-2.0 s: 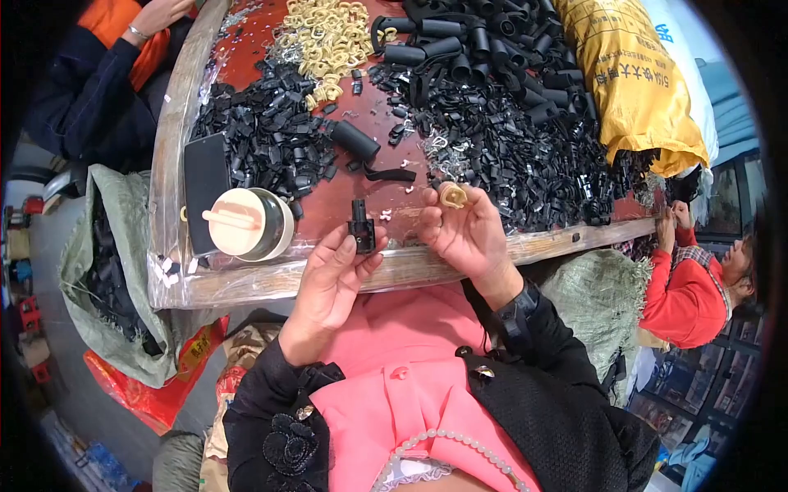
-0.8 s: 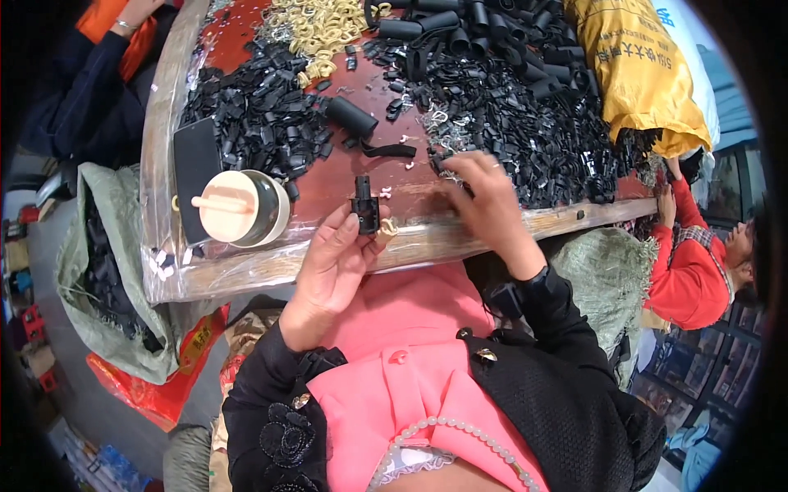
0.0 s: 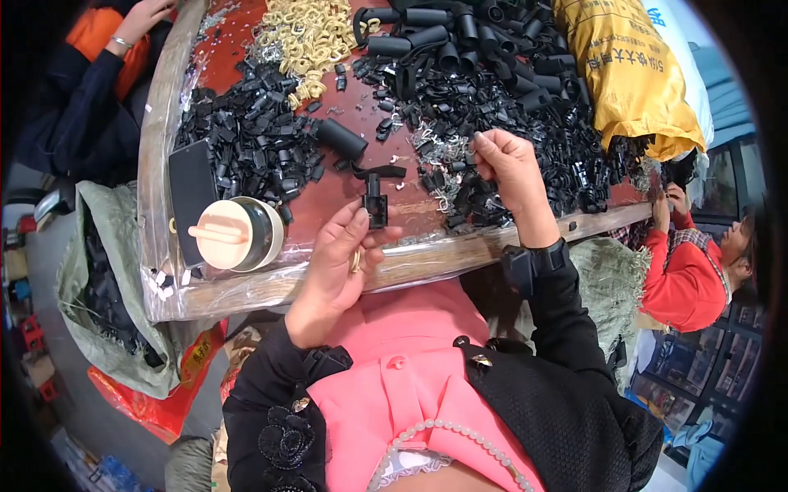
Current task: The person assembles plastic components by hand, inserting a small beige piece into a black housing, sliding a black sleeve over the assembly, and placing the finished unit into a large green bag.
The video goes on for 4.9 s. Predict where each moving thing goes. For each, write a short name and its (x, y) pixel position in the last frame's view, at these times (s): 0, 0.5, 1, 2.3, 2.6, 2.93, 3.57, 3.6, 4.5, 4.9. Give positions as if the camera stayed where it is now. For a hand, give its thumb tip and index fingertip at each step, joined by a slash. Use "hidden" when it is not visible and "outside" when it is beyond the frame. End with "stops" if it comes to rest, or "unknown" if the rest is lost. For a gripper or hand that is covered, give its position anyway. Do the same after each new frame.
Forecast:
black plastic housing: (376, 203) (380, 213) (359, 220) (365, 235) (375, 237) (375, 238) (391, 249) (388, 247) (369, 213) (386, 223)
small beige plastic piece: (356, 261) (356, 268) (348, 269) (352, 290) (359, 290) (352, 286) (364, 300) (361, 300) (379, 265) (424, 231)
small metal wire clip: (475, 139) (410, 193) (388, 210) (389, 231) hidden hidden hidden hidden hidden hidden
left hand: (359, 212)/(376, 200) (367, 224)/(382, 207) (347, 237)/(359, 209) (352, 250)/(362, 228) (358, 249)/(373, 231) (354, 244)/(371, 231) (371, 261)/(387, 251) (370, 259)/(386, 249) (361, 229)/(377, 213) (379, 242)/(385, 219)
right hand: (476, 139)/(476, 147) (421, 181)/(420, 195) (394, 205)/(397, 210) (404, 235)/(411, 231) (404, 247)/(412, 243) (397, 260)/(399, 242) (409, 258)/(419, 237) (410, 257)/(419, 235) (379, 272)/(380, 253) (439, 222)/(429, 227)

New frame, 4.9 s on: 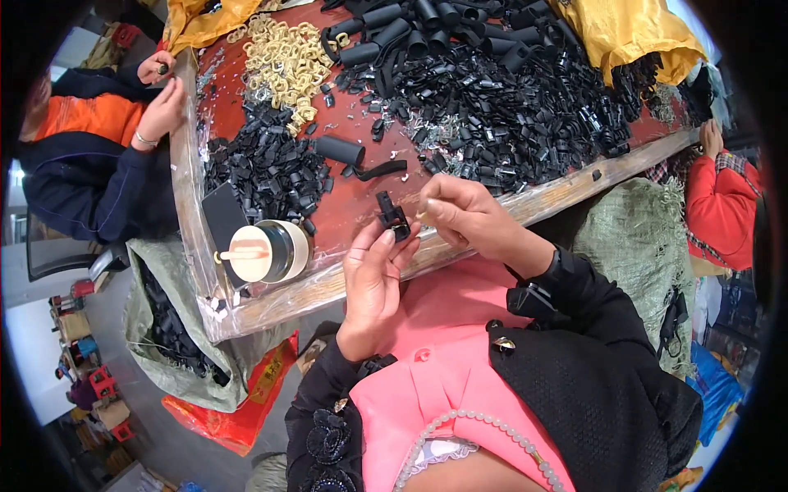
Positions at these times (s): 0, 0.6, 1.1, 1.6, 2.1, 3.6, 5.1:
black plastic housing: (393, 216) (398, 219) (413, 240) (385, 234) (392, 232) (398, 234) (387, 226)
small beige plastic piece: (424, 215) (405, 229) (413, 250) (388, 248) (394, 245) hidden (377, 234)
small black plastic cap: (329, 100) (329, 100) (329, 100) (329, 100) hidden (394, 228) hidden
left hand: (388, 234)/(393, 213) (393, 240)/(395, 218) (405, 255)/(414, 236) (380, 248)/(392, 235) (387, 247)/(397, 231) (387, 241)/(405, 227) (369, 241)/(374, 218)
right hand: (434, 204)/(428, 210) (417, 212)/(414, 221) (424, 240)/(430, 235) (375, 134)/(371, 129) (338, 100)/(331, 97) (403, 244)/(398, 225) (445, 171)/(426, 183)

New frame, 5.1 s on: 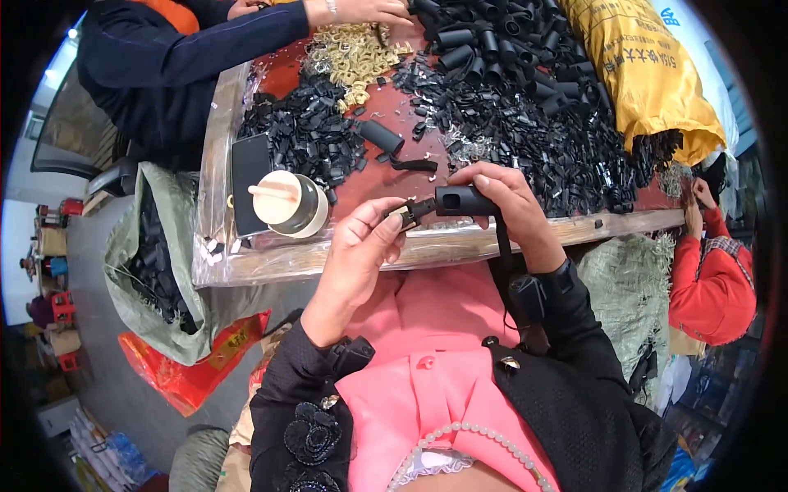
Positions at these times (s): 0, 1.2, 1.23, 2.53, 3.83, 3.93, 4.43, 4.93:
black plastic housing: (414, 213) (395, 213) (396, 214) (386, 233) (378, 213) (379, 212) (400, 224) hidden
small beige plastic piece: (403, 218) (384, 214) (385, 214) (383, 233) (373, 213) (374, 212) (395, 227) hidden
black sleeve with strap: (465, 200) (443, 209) (443, 209) (419, 231) (405, 227) (406, 227) (423, 240) (441, 232)
left hand: (396, 221)/(403, 203) (384, 213)/(383, 203) (385, 215)/(383, 205) (386, 233)/(387, 222) (394, 236)/(356, 185) (395, 237)/(360, 186) (409, 253)/(399, 216) (417, 235)/(399, 198)
right hand: (477, 179)/(456, 187) (458, 179)/(437, 196) (458, 180)/(437, 198) (438, 210)/(426, 217) (419, 221)/(399, 191) (428, 230)/(391, 186) (462, 262)/(398, 196) (471, 219)/(410, 206)

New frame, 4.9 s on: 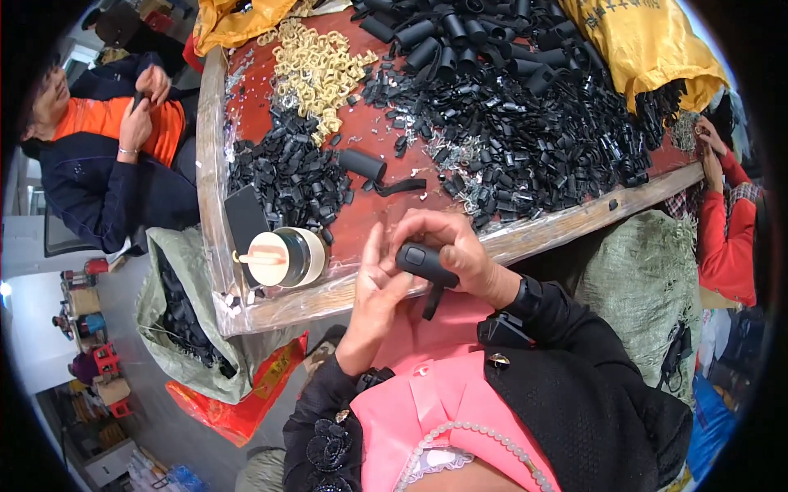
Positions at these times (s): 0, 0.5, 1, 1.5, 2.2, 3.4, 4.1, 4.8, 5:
black sleeve with strap: (427, 264) (541, 273) (680, 340) hidden hidden hidden hidden hidden hidden
black plastic housing: hidden hidden hidden hidden (405, 266) (405, 246) (404, 238) (399, 286) (395, 274)
left hand: (410, 263)/(389, 221) (407, 257)/(404, 227) (428, 251)/(429, 227) (419, 289)/(430, 254) (414, 274)/(416, 252) (395, 261)/(406, 239) (390, 247)/(404, 231) (422, 271)/(417, 267) (419, 263)/(414, 261)
right hand: (452, 252)/(395, 238) (573, 265)/(517, 247) (697, 316)/(706, 314) (590, 163)/(588, 149) (445, 235)/(442, 224) (448, 187)/(455, 184) (456, 195)/(452, 186) (429, 265)/(429, 271) (429, 261)/(427, 266)

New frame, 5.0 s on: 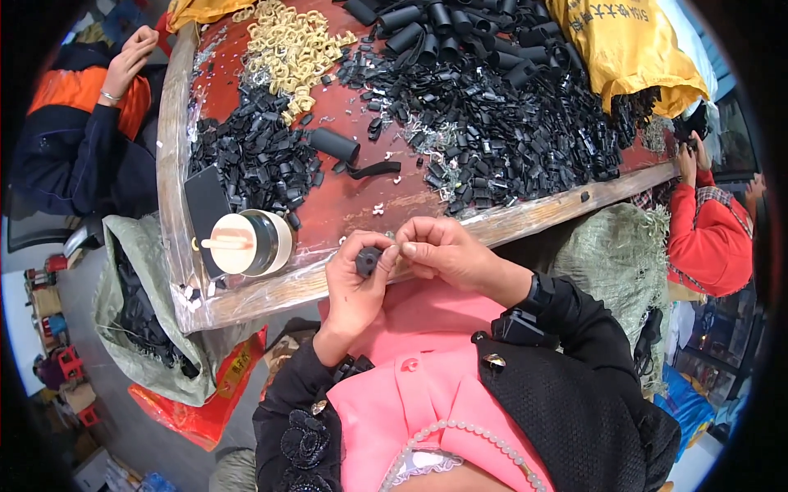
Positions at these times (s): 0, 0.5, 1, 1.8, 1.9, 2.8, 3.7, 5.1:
black plastic housing: (368, 261) (381, 228) (403, 251) (389, 201) (392, 206) (405, 218) (387, 243) (385, 231)
left hand: (393, 249)/(388, 247) (370, 230)/(390, 212) (397, 264)/(416, 251) (369, 209)/(395, 189) (373, 213)/(398, 196) (393, 222)/(412, 221) (369, 247)/(387, 238) (370, 236)/(387, 228)
right hand: (405, 247)/(402, 252) (408, 236)/(408, 229) (416, 265)/(420, 260) (473, 142)/(433, 113) (458, 162)/(443, 132) (479, 146)/(483, 144) (455, 142)/(459, 136) (442, 137)/(449, 135)

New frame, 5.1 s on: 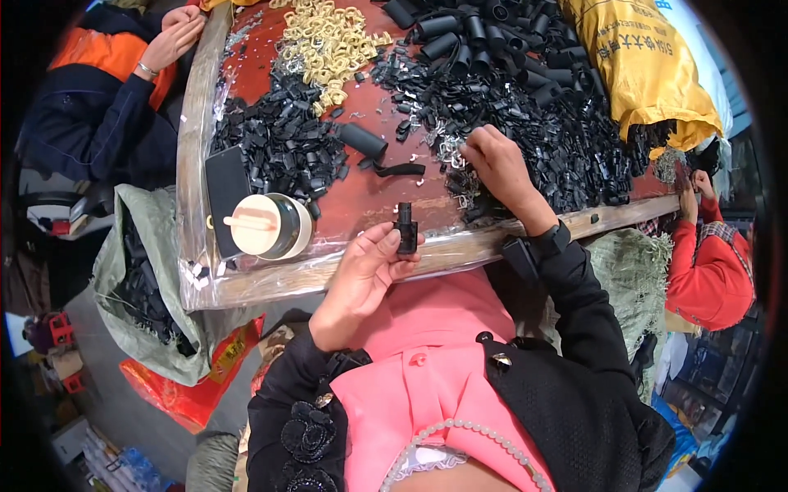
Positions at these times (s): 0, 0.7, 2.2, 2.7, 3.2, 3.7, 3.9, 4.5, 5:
black plastic housing: (405, 230) (393, 220) (402, 229) (419, 247) (410, 254) (401, 239) (408, 240) (404, 234) (402, 237)
small metal wire clip: hidden (425, 197) (409, 233) (421, 257) hidden hidden hidden hidden hidden
left hand: (391, 233)/(407, 228) (377, 227)/(393, 214) (385, 235)/(403, 226) (398, 253)/(419, 250) (399, 263)/(414, 253) (391, 246)/(407, 237) (395, 245)/(413, 233) (391, 250)/(415, 238) (389, 245)/(413, 232)
right hand: (466, 146)/(473, 145) (432, 186)/(435, 202) (419, 228)/(424, 231) (431, 258)/(441, 253) (427, 262)/(435, 257) (369, 122)/(368, 109) (353, 112)/(353, 100) (352, 107)/(355, 95) (372, 99)/(378, 97)

